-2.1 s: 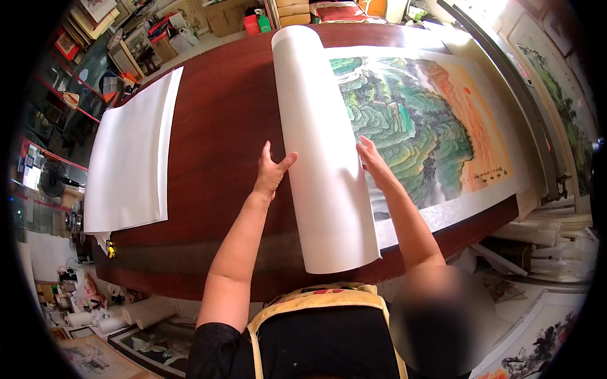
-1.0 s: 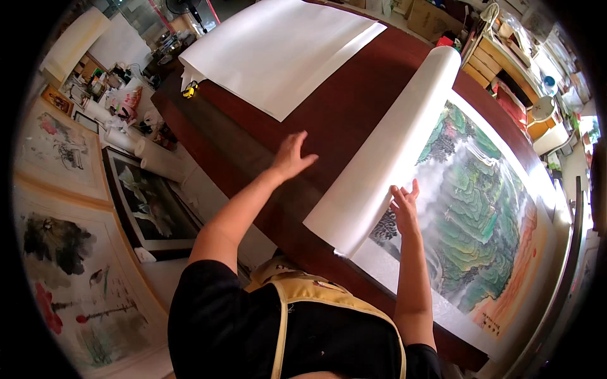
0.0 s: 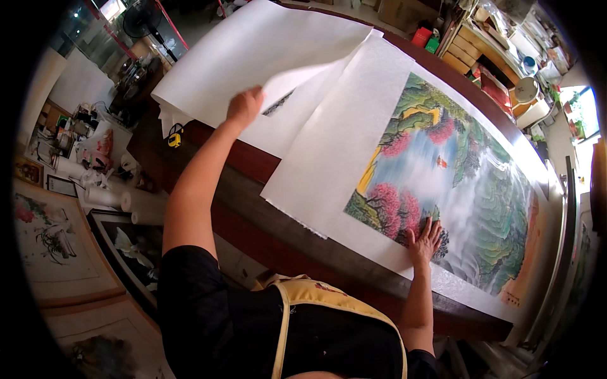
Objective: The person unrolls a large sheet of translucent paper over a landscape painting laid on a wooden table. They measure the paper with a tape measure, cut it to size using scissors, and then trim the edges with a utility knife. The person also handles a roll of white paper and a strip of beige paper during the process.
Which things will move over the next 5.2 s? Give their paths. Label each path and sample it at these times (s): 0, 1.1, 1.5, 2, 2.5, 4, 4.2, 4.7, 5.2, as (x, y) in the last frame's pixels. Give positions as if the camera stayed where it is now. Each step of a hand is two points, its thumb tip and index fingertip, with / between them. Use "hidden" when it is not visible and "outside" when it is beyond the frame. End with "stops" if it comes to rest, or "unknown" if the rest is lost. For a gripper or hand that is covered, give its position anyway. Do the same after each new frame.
green landscape painting: (451, 185) (454, 187) (424, 148) (460, 152) (472, 169) (503, 150) stops
red mountain painting: (251, 66) (262, 28) (313, 46) (325, 92) (358, 111) (415, 207) (406, 199) stops
left hand: (263, 93)/(261, 93) (226, 33)/(228, 25) (370, 79)/(376, 71) (395, 162)/(401, 156) (391, 204)/(407, 194) (289, 225)/(300, 223) (280, 253)/(287, 258) (351, 285)/(359, 262) (328, 209)/(332, 202)
right hand: (410, 231)/(432, 219) (402, 236)/(425, 217) (395, 202)/(417, 183) (403, 180)/(419, 165) (418, 187)/(414, 182) (471, 294)/(485, 285) (456, 292)/(467, 292) (460, 266)/(454, 261) (448, 258)/(461, 257)

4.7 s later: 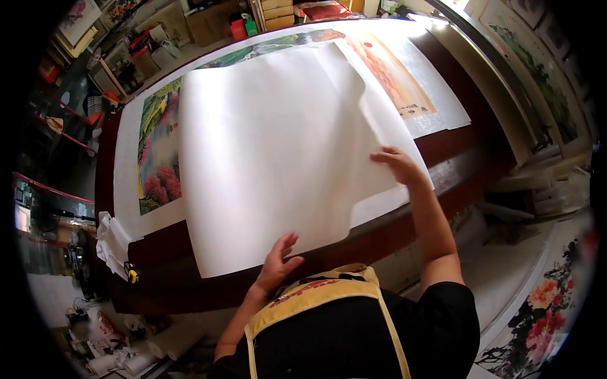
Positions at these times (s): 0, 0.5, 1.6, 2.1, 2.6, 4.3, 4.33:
red mountain painting: (280, 156) (284, 151) (264, 149) (301, 134) (317, 124) (301, 131) (301, 131)
left hand: (299, 255)/(291, 234) (227, 222)/(228, 214) (180, 275)/(185, 265) (190, 269)/(193, 261) (182, 271)/(185, 266) (216, 263)/(201, 275) (216, 263)/(200, 274)
right hand: (372, 155)/(366, 156) (367, 158)/(381, 145) (378, 109)/(380, 95) (492, 103)/(492, 101) (465, 155)/(461, 158) (463, 193)/(439, 170) (472, 193)/(448, 170)

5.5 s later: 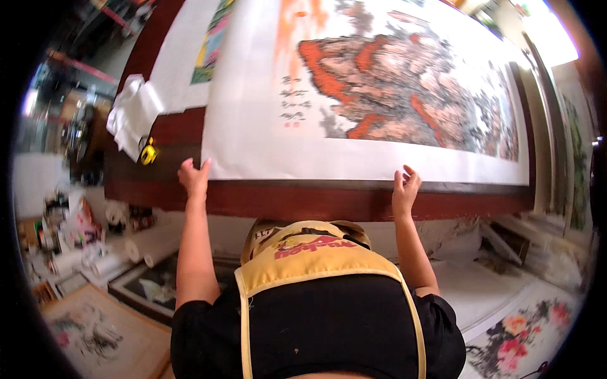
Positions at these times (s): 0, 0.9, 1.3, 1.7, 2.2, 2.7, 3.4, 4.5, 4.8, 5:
red mountain painting: (408, 85) (408, 75) (412, 76) (408, 80) (415, 73) (405, 43) stops
left hand: (207, 162)/(191, 161) (195, 137)/(196, 134) (196, 133)/(193, 131) (208, 127)/(192, 125) (284, 147)/(279, 127) (306, 133)/(304, 116) (478, 206)/(478, 187) (461, 202)/(467, 184) (442, 195)/(457, 180) (454, 199)/(463, 181)
right hand: (398, 173)/(405, 169) (453, 163)/(456, 161) (439, 156)/(442, 156) (445, 152)/(438, 160) (427, 204)/(432, 203) (388, 269)/(394, 269) (421, 287)/(419, 287) (447, 275)/(444, 275) (462, 268)/(459, 269) (469, 266)/(467, 266)

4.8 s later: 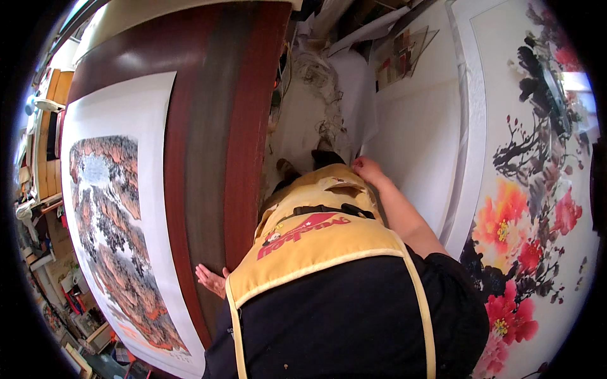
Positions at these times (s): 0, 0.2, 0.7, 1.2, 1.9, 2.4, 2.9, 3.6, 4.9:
left hand: (222, 269)/(199, 266) (220, 266)/(196, 269) (215, 146)/(185, 140) (236, 36)/(215, 33) (237, 37)/(218, 34) (239, 35)/(220, 31) (238, 37)/(219, 34) stops
right hand: (352, 167)/(354, 164) (352, 151)/(354, 150) (329, 113)/(329, 108) (365, 16)/(366, 22) unknown

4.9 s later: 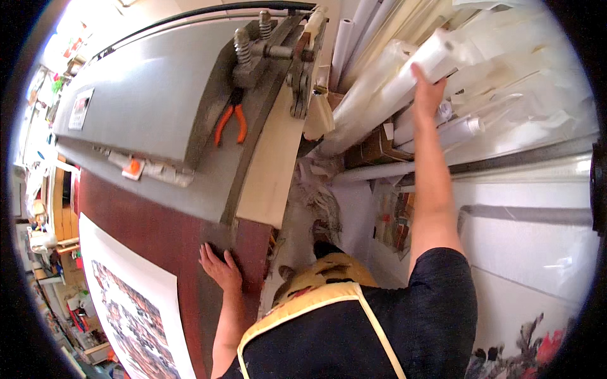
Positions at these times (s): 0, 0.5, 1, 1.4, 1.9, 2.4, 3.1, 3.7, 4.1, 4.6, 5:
roll of translucent white paper: (389, 99) (293, 221) outside (157, 368) outside outside outside outside outside outside outside
left hand: (225, 252)/(205, 245) (256, 268)/(220, 257) (241, 372)/(192, 356) (178, 376)/(166, 361) outside outside outside outside outside outside outside

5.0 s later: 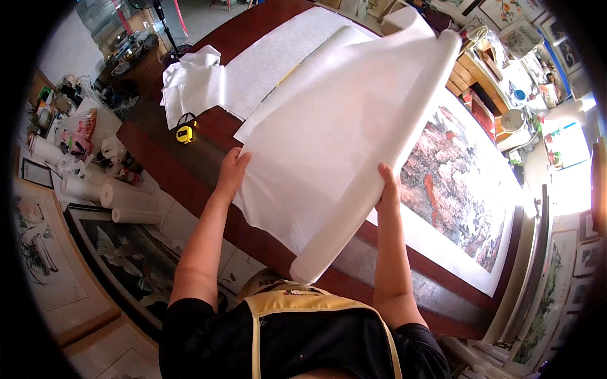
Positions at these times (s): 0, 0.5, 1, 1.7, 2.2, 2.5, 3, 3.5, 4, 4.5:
roll of translucent white paper: (389, 156) (350, 159) (342, 165) (433, 230) (446, 232) (454, 230) (463, 271) (487, 278) (503, 269) (506, 267)
left hand: (249, 154)/(251, 154) (239, 160)/(230, 163) (240, 159)/(229, 160) (223, 176)/(210, 178) (205, 176)/(199, 180) (201, 175)/(190, 168) (349, 271)/(349, 255) (364, 284)/(369, 269) (387, 297)/(392, 284) (413, 310)/(416, 299)
right hand: (383, 166)/(382, 156) (347, 155)/(352, 148) (295, 197)/(296, 182) (414, 250)/(441, 247) (430, 257)/(453, 251) (429, 268)/(443, 251) (465, 297)/(475, 294) (468, 313)/(475, 315) (482, 309)/(487, 312) (488, 309)/(491, 312)

